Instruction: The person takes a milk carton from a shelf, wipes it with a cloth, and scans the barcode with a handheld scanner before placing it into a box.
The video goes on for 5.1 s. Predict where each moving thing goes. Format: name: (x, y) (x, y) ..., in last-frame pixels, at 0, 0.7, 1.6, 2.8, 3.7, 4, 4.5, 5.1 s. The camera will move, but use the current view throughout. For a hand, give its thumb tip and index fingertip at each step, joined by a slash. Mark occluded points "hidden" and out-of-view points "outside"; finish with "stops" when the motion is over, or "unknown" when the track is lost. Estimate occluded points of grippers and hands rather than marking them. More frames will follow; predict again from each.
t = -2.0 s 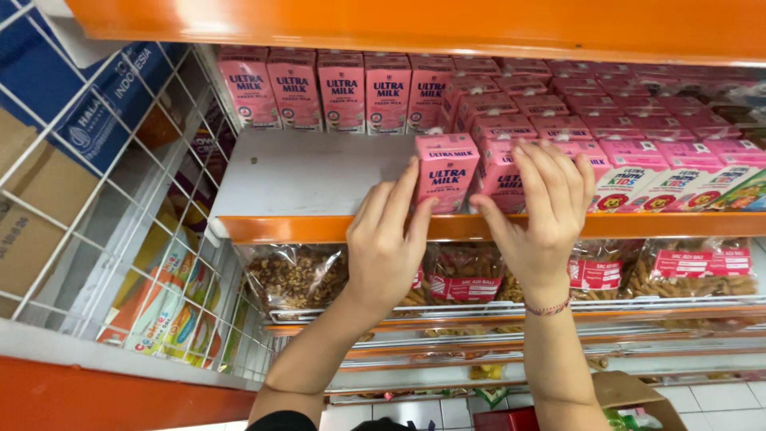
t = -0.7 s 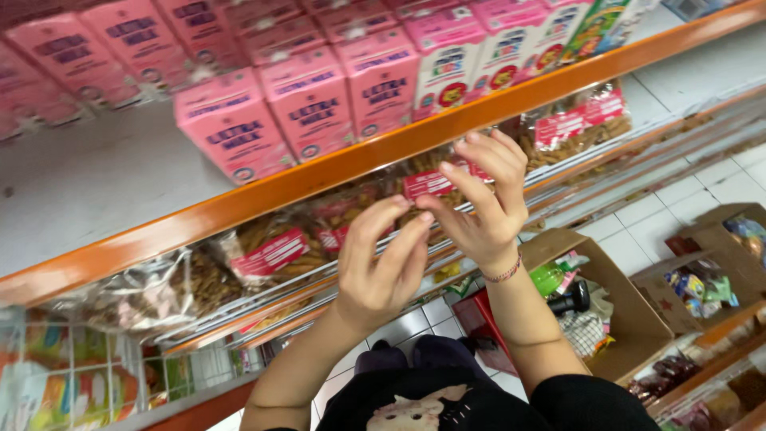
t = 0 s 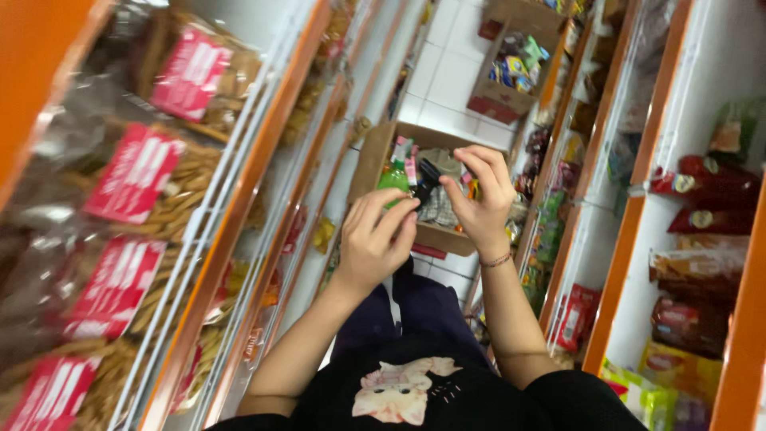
pink Ultra Milk carton: hidden (473, 158) (457, 180) (486, 147) (510, 132) (496, 136) (472, 174) (459, 142)
olive green cloth: (440, 162) (440, 162) (445, 162) (495, 111) (451, 175) (481, 157) (431, 131) (464, 200)
left hand: (409, 214)/(410, 201) (443, 198)/(450, 186) (446, 175)/(448, 162) (498, 155)/(478, 101) (447, 173)/(448, 149) (488, 182)/(486, 142) (440, 163)/(407, 118) (460, 209)/(474, 186)
right hand: (442, 175)/(458, 152) (474, 179)/(478, 171) (458, 191)/(464, 181) (482, 143)/(481, 124) (544, 114)/(527, 68) (497, 134)/(486, 90) (490, 177)/(454, 123) (491, 132)/(448, 119)

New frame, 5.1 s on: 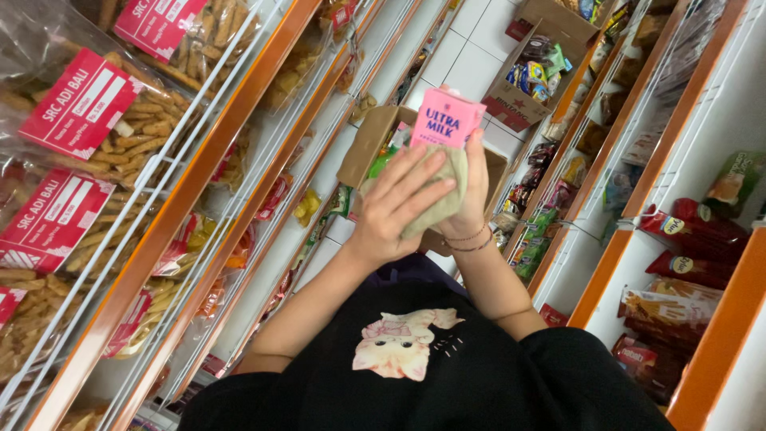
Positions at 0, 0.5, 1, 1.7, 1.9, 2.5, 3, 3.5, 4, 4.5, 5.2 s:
pink Ultra Milk carton: (445, 134) (422, 164) (465, 135) (488, 119) (541, 127) (521, 210) (519, 216) (514, 186) (508, 147) (490, 151) (517, 130)
olive green cloth: (433, 194) (395, 148) (396, 194) (474, 129) (474, 160) (499, 147) stops
white checkered cloth: (436, 210) (436, 210) (436, 210) (436, 210) (436, 210) (436, 210) (447, 208) (570, 140) (564, 115) (523, 71) (607, 62)
left hand: (431, 203)/(447, 182) (410, 170)/(403, 123) (405, 189)/(415, 168) (463, 149)/(490, 128) (460, 179)/(477, 163) (452, 171)/(450, 160) (428, 220)/(433, 205) (511, 215)/(530, 169) (493, 180)/(499, 162) (463, 140)/(467, 116) (478, 212)/(486, 180)
right hand: (478, 130)/(438, 108) (424, 163)/(410, 134) (499, 134)/(467, 101) (514, 127)/(480, 112) (582, 141)/(551, 109) (544, 214)/(525, 197) (523, 213)/(516, 201) (519, 193)/(517, 173) (524, 164)/(491, 143) (515, 145)/(489, 119) (559, 134)/(512, 103)

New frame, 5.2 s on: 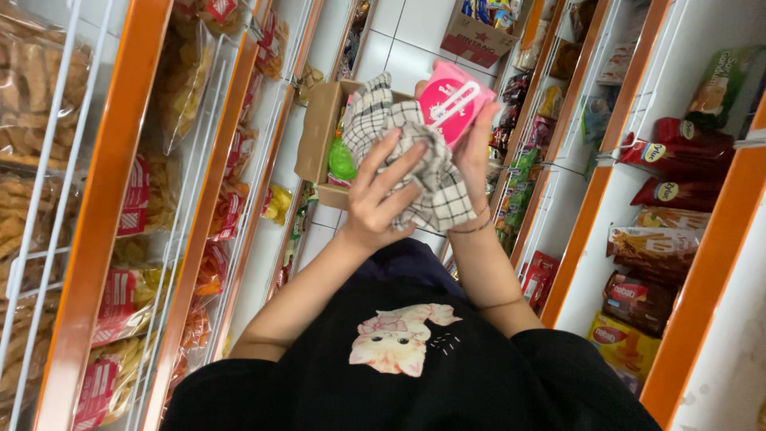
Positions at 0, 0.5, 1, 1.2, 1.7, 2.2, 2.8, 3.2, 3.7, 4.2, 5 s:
pink Ultra Milk carton: (452, 105) (453, 133) (486, 132) (479, 136) (455, 139) (467, 124) (460, 121) (458, 140) (447, 127) (313, 175) outside
white checkered cloth: (409, 156) (421, 92) (424, 126) (428, 121) stops
black handheld barcode scanner: (385, 134) (385, 134) (385, 134) (384, 136) (386, 140) (413, 160) (406, 168) (396, 136) (384, 149) (369, 164) (369, 164)
left hand: (424, 212)/(420, 181) (407, 157)/(407, 128) (422, 166)/(407, 148) (393, 162)/(382, 147) (396, 162)/(374, 149) (412, 190)/(404, 166) (408, 193)/(397, 175) (392, 161)/(382, 132) (410, 147)/(410, 121) (299, 248)/(241, 191) outside
right hand: (498, 103)/(443, 73) (414, 140)/(472, 109) (457, 138)/(504, 117) (452, 144)/(493, 124) (434, 149)/(468, 130) (463, 127)/(481, 107) (461, 123)/(474, 101) (455, 144)/(480, 124) (457, 140)/(472, 96) (327, 211)/(355, 93) outside

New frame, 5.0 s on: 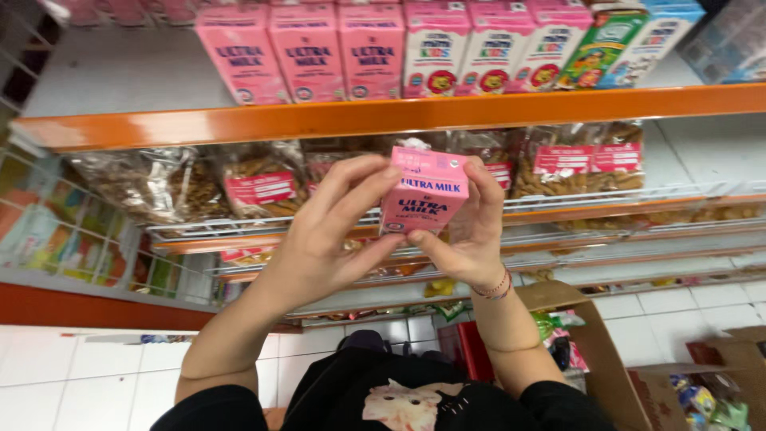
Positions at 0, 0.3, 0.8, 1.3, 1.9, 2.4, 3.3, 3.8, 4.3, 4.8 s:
pink Ultra Milk carton: (423, 192) (267, 109) (240, 54) (243, 46) (249, 44) (254, 50) hidden hidden hidden hidden
left hand: (400, 241)/(394, 167) (279, 163)/(223, 98) (253, 105)/(187, 33) (255, 96)/(189, 22) (252, 89)/(200, 18) (257, 94)/(200, 17) (513, 256)/(519, 250) (586, 345)/(590, 344) (553, 344)/(552, 344) (551, 343)/(553, 336)
right hand: (411, 237)/(469, 163) (320, 149)/(332, 76) (302, 76)/(296, 8) (297, 73)/(298, 10) (302, 69)/(295, 12) (300, 69)/(289, 37) (578, 273)/(600, 257) (618, 407)/(630, 399) (590, 389)/(600, 383) (576, 379)/(585, 370)

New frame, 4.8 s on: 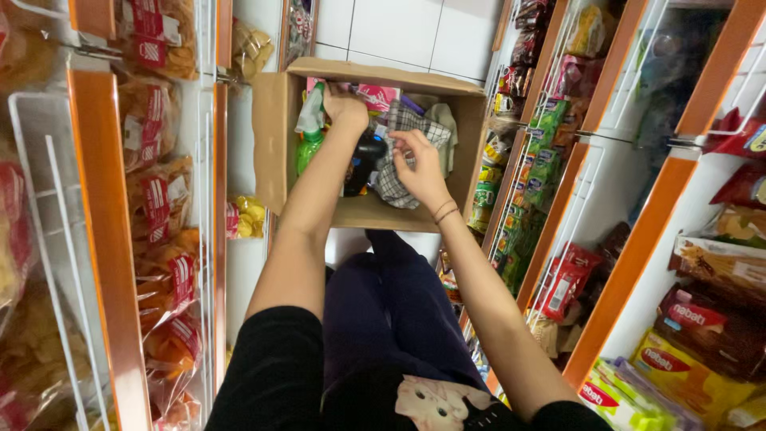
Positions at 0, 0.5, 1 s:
pink Ultra Milk carton: hidden (376, 124) (352, 249)
left hand: (356, 101)/(349, 86) (380, 137)/(380, 83) (319, 381)/(268, 289)
right hand: (397, 152)/(390, 135) (386, 157)/(401, 104) (337, 301)/(337, 211)

